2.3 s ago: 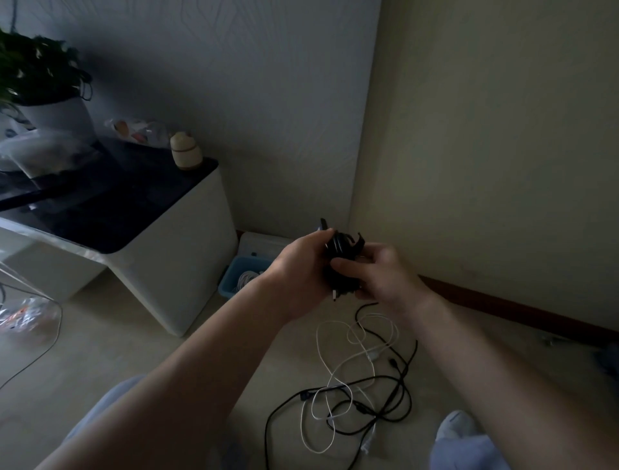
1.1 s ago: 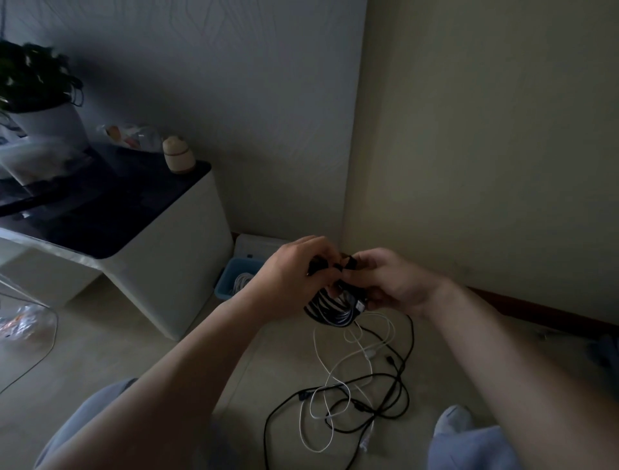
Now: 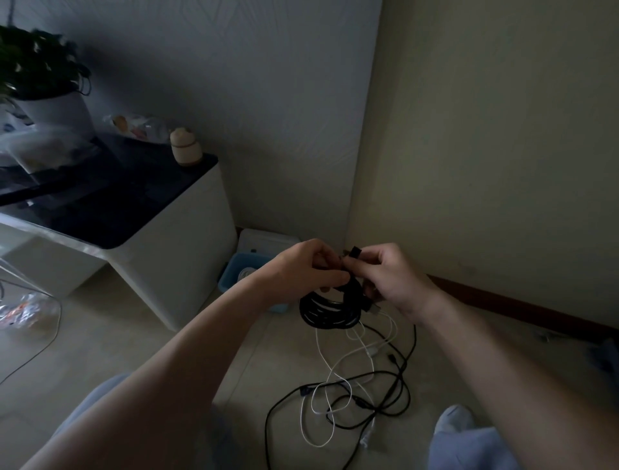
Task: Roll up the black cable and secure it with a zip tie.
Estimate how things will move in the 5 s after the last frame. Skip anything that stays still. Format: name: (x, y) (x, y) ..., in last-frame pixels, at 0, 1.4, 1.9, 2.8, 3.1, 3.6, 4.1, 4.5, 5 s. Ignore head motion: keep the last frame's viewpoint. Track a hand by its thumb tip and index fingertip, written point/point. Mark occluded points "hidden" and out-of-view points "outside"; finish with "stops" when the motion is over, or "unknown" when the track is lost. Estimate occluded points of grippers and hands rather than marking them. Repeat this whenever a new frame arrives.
coiled black cable with tie: (332, 297) (338, 304) (339, 306) (339, 304) (334, 303) (326, 302) (311, 300) (284, 301) (258, 260)
left hand: (346, 276)/(336, 266) (341, 276)/(343, 287) (340, 271)/(344, 286) (337, 269)/(341, 281) (330, 272)/(335, 280) (323, 266)/(329, 277) (316, 270)/(315, 279) (283, 268)/(282, 276) (236, 246)/(257, 266)
right hand: (342, 258)/(341, 274) (344, 265)/(344, 273) (344, 271)/(341, 268) (336, 277)/(334, 271) (330, 280)/(334, 271) (322, 281)/(328, 270) (307, 287)/(311, 259) (282, 294)/(283, 282) (266, 254)/(271, 251)

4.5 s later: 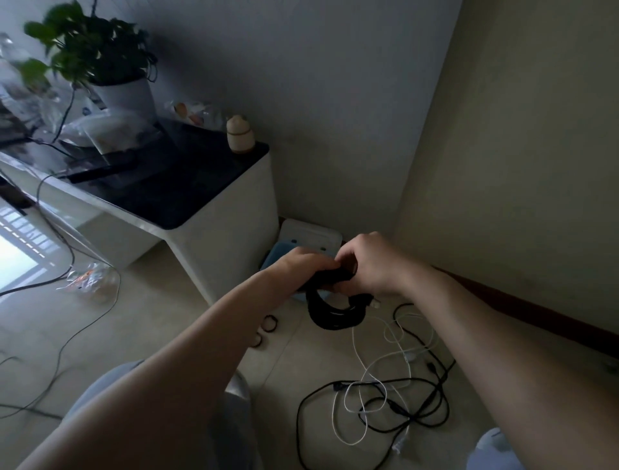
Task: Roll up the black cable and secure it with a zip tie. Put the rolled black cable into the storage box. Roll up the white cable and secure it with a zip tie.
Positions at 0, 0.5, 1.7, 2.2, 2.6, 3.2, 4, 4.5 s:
coiled black cable with tie: (337, 298) (307, 254) (314, 277) stops
white cable: (375, 376) (375, 376) (375, 376) (375, 376) (375, 376) (375, 376) (389, 357) (417, 353)
left hand: (336, 265)/(335, 273) (287, 237)/(305, 259) (307, 268)/(301, 266) (301, 269)/(302, 265) (344, 304)/(343, 309) (373, 365)/(377, 362) (398, 324)/(393, 328) (387, 271)/(385, 277)
right hand: (334, 291)/(335, 279) (315, 247)/(320, 245) (324, 272)/(324, 269) (333, 275)/(331, 277) (399, 312)/(395, 310) (412, 376)/(405, 367) (387, 328)/(392, 336) (432, 281)/(433, 294)

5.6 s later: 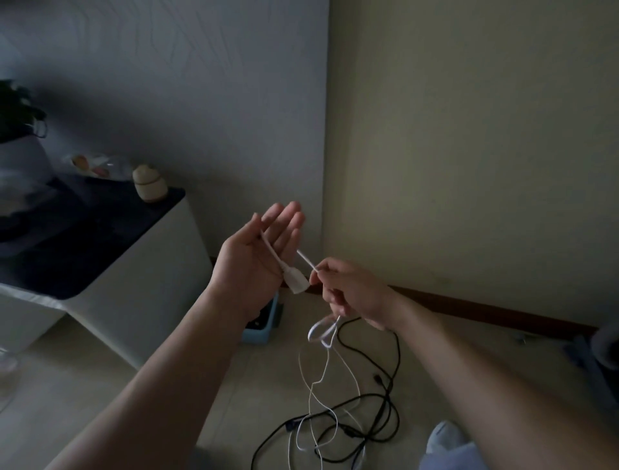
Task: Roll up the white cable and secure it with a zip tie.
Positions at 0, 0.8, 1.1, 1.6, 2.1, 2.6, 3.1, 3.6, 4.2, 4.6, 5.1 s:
white cable: (322, 334) (330, 355) (333, 353) (333, 355) (324, 356) (328, 353) (339, 350) (334, 352) (326, 351) (338, 352) (337, 344)
left hand: (265, 216)/(286, 207) (251, 226)/(262, 222) (292, 259)/(302, 287) (296, 247)/(306, 263) (260, 231)/(273, 230) (247, 238)/(261, 230) (317, 273)/(338, 299) (270, 234)/(276, 246) (232, 229)/(236, 219) (308, 255)/(317, 284) (312, 249)/(317, 271)
right hand: (317, 272)/(312, 286) (305, 281)/(302, 298) (316, 257)/(312, 276) (328, 257)/(333, 276) (307, 304)/(309, 324) (302, 301)/(298, 306) (312, 274)/(354, 258) (326, 278)/(323, 296) (290, 305)/(281, 320) (319, 266)/(314, 283) (338, 261)/(341, 275)

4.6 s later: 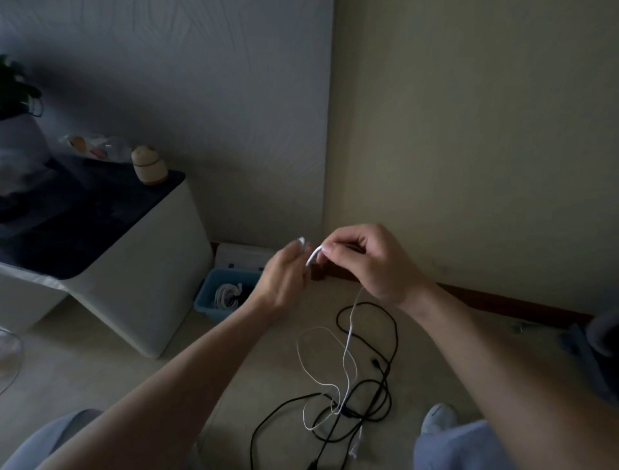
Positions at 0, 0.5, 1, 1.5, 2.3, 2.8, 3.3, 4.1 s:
white cable: (339, 334) (337, 327) (317, 300) (322, 325) (329, 309) (299, 269) (295, 281) (339, 295)
left hand: (311, 236)/(319, 266) (315, 230)/(320, 251) (249, 205)/(261, 204) (278, 226)/(281, 229) (314, 228)/(312, 248) (234, 191)/(259, 203) (262, 197)/(277, 214) (331, 238)/(345, 281)
right hand: (322, 246)/(316, 262) (340, 243)/(343, 257) (321, 284)/(313, 302) (299, 276)/(305, 290) (335, 229)/(344, 255) (323, 283)/(327, 301) (309, 279)/(298, 278) (334, 246)/(341, 238)

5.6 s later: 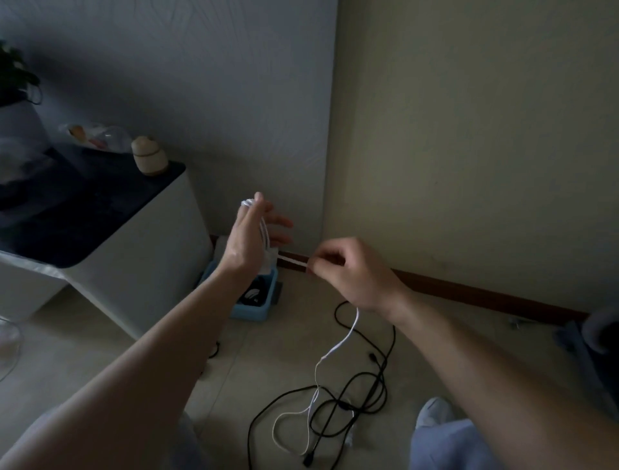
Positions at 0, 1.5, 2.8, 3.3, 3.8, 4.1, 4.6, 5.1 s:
white cable: (285, 262) (273, 251) (322, 253) (280, 240) (323, 251) (333, 264) (312, 234) (282, 229)
left hand: (258, 193)/(272, 210) (234, 181)/(269, 201) (302, 204)/(316, 220) (234, 182)/(273, 198) (326, 222)/(340, 257) (343, 232)/(346, 269) (287, 187)/(311, 212) (221, 168)/(277, 182)
right hand: (307, 258)/(308, 272) (301, 286)/(292, 303) (340, 248)/(344, 276) (318, 272)/(308, 278) (332, 241)/(332, 233) (356, 222)/(364, 220) (348, 249)/(344, 271) (331, 264)/(337, 291)

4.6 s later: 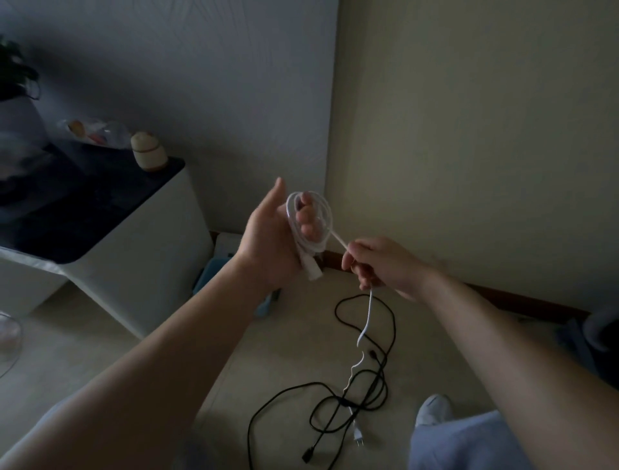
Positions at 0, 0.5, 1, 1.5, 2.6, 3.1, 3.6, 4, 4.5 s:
white cable: (312, 231) (282, 225) (272, 212) (325, 243) (275, 219) (331, 257) (316, 233) (288, 222) (313, 230)
left hand: (287, 183)/(311, 208) (220, 163)/(277, 178) (299, 199)/(302, 210) (333, 222)/(335, 250) (259, 167)/(284, 184) (350, 223)/(340, 261) (301, 193)/(310, 219) (251, 176)/(294, 184) (338, 221)/(330, 251)
right hand: (348, 246)/(345, 268) (331, 261)/(337, 288) (318, 244)/(313, 252) (348, 213)/(348, 218) (318, 247)/(306, 250) (336, 221)/(360, 226) (351, 228)/(348, 250) (341, 260)/(332, 271) (332, 241)/(337, 251)

